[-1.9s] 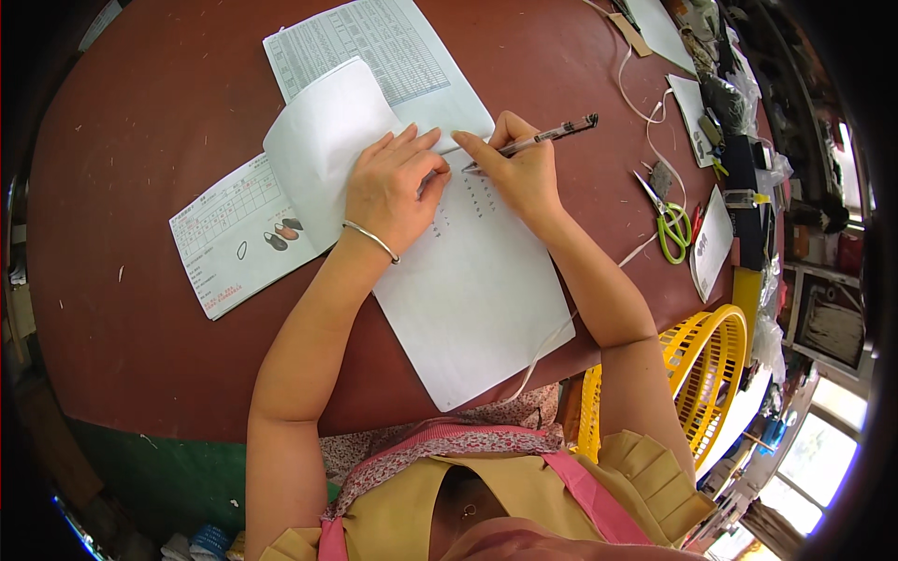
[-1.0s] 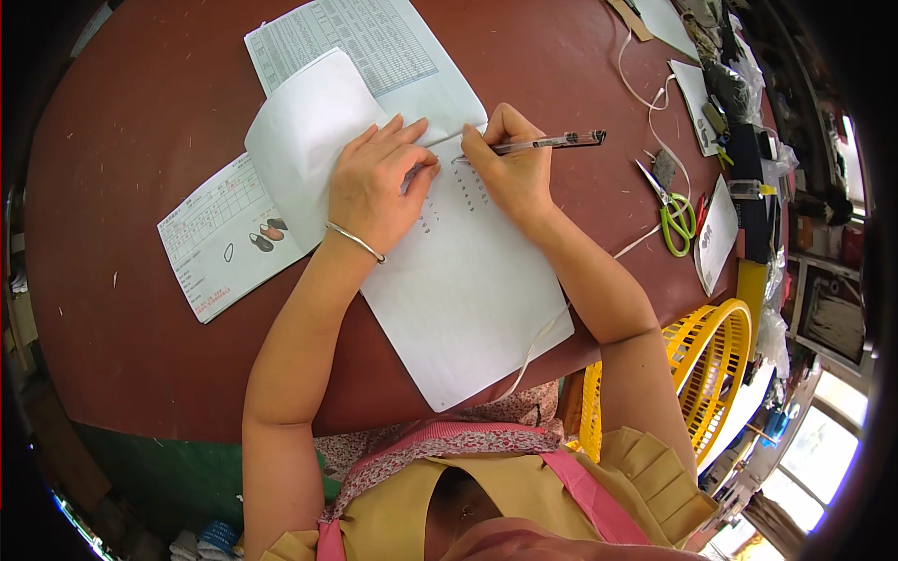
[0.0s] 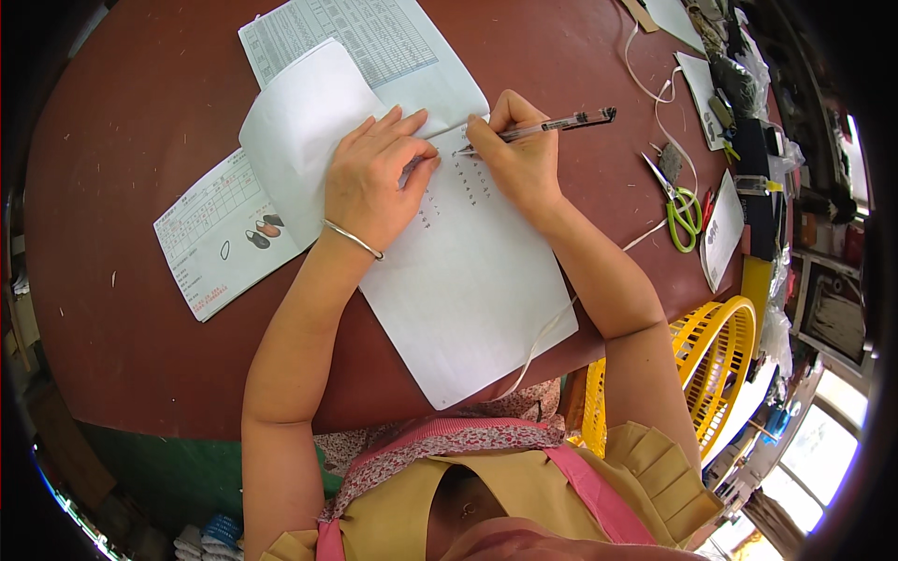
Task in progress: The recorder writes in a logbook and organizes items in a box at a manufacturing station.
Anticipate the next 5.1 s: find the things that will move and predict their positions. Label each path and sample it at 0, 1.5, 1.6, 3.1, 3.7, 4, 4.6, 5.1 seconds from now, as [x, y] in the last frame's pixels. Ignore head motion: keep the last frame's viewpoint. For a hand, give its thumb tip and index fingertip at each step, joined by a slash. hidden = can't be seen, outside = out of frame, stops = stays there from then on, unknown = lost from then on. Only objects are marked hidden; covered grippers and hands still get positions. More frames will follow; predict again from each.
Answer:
clear and black pen: [539, 129] [536, 133] [536, 133] [537, 138] [546, 112] [538, 117] [534, 131] [531, 129]
right hand: [470, 122]/[502, 141] [467, 127]/[500, 144] [468, 127]/[500, 144] [477, 100]/[479, 87] [481, 89]/[504, 134] [470, 94]/[499, 135] [460, 120]/[498, 143] [458, 119]/[496, 142]

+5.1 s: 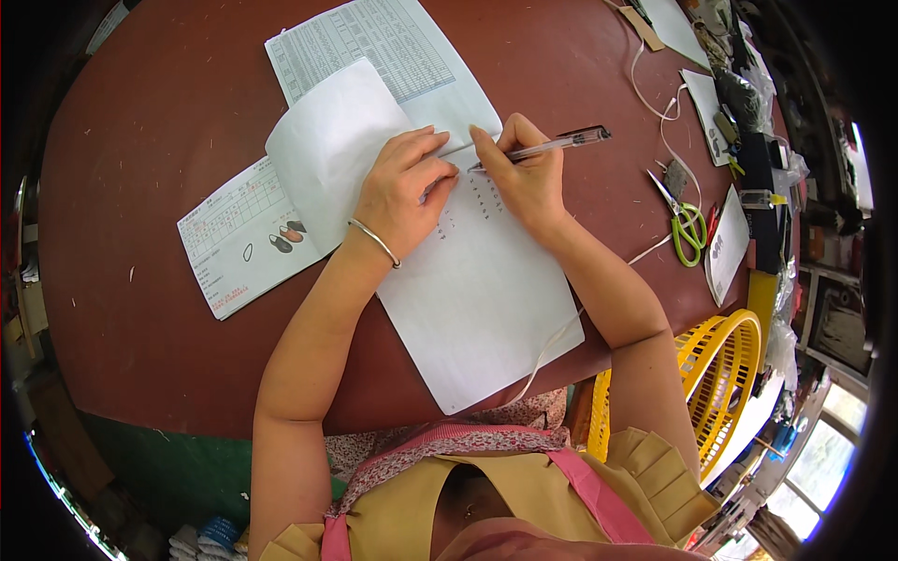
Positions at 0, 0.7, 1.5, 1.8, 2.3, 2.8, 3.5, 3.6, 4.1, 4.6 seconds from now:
clear and black pen: [542, 147] [544, 148] [546, 373] [562, 149] [550, 156] [548, 154] [547, 154] [547, 154] [552, 161] hidden
right hand: [473, 137]/[509, 160] [481, 139]/[509, 159] [461, 360]/[464, 386] [476, 132]/[512, 151] [483, 148]/[512, 164] [480, 150]/[510, 162] [482, 150]/[510, 163] [481, 147]/[513, 164] [483, 160]/[512, 171] unknown

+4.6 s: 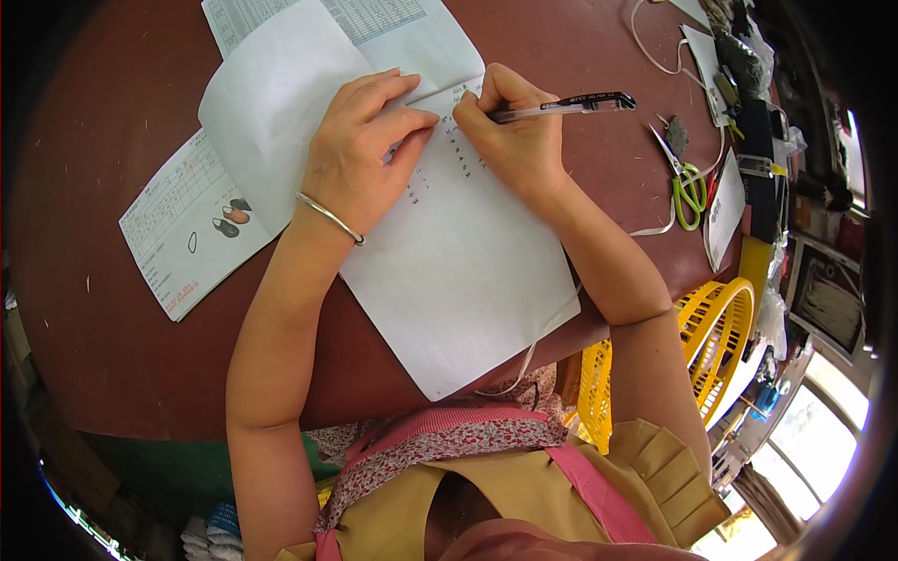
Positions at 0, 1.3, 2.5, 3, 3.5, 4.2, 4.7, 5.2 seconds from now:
clear and black pen: hidden [550, 123] [559, 134] [555, 133] [556, 134] [561, 145] stops
left hand: [418, 127]/[429, 117] [423, 137]/[430, 117] stops

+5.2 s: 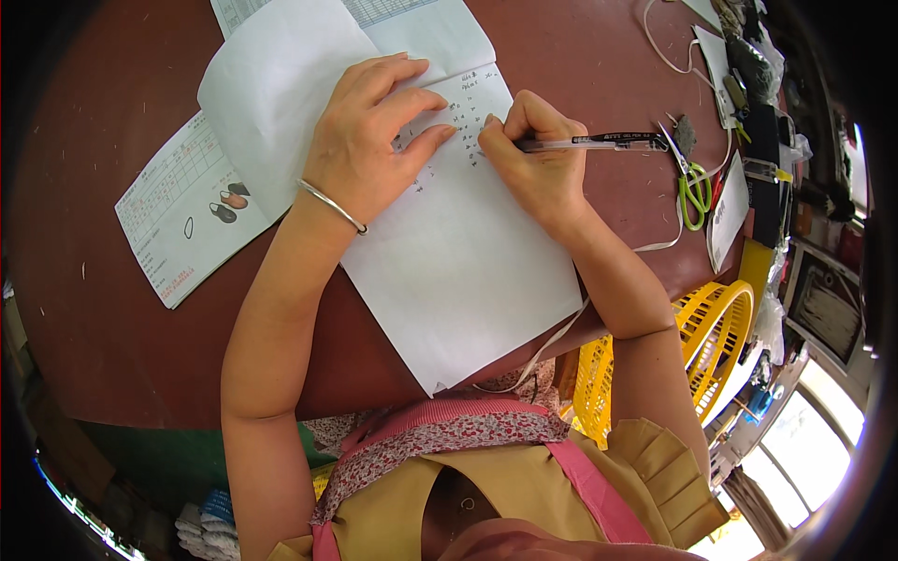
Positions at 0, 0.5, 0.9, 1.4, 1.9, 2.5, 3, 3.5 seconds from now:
clear and black pen: [575, 142] [575, 142] [585, 133] [580, 161] [574, 159] [576, 160] [582, 161] [609, 156]
right hand: [489, 124]/[527, 145] [488, 126]/[524, 145] [494, 122]/[532, 140] [492, 134]/[531, 156] [489, 135]/[526, 155] [494, 132]/[528, 154] [496, 131]/[532, 154] [534, 93]/[541, 113]

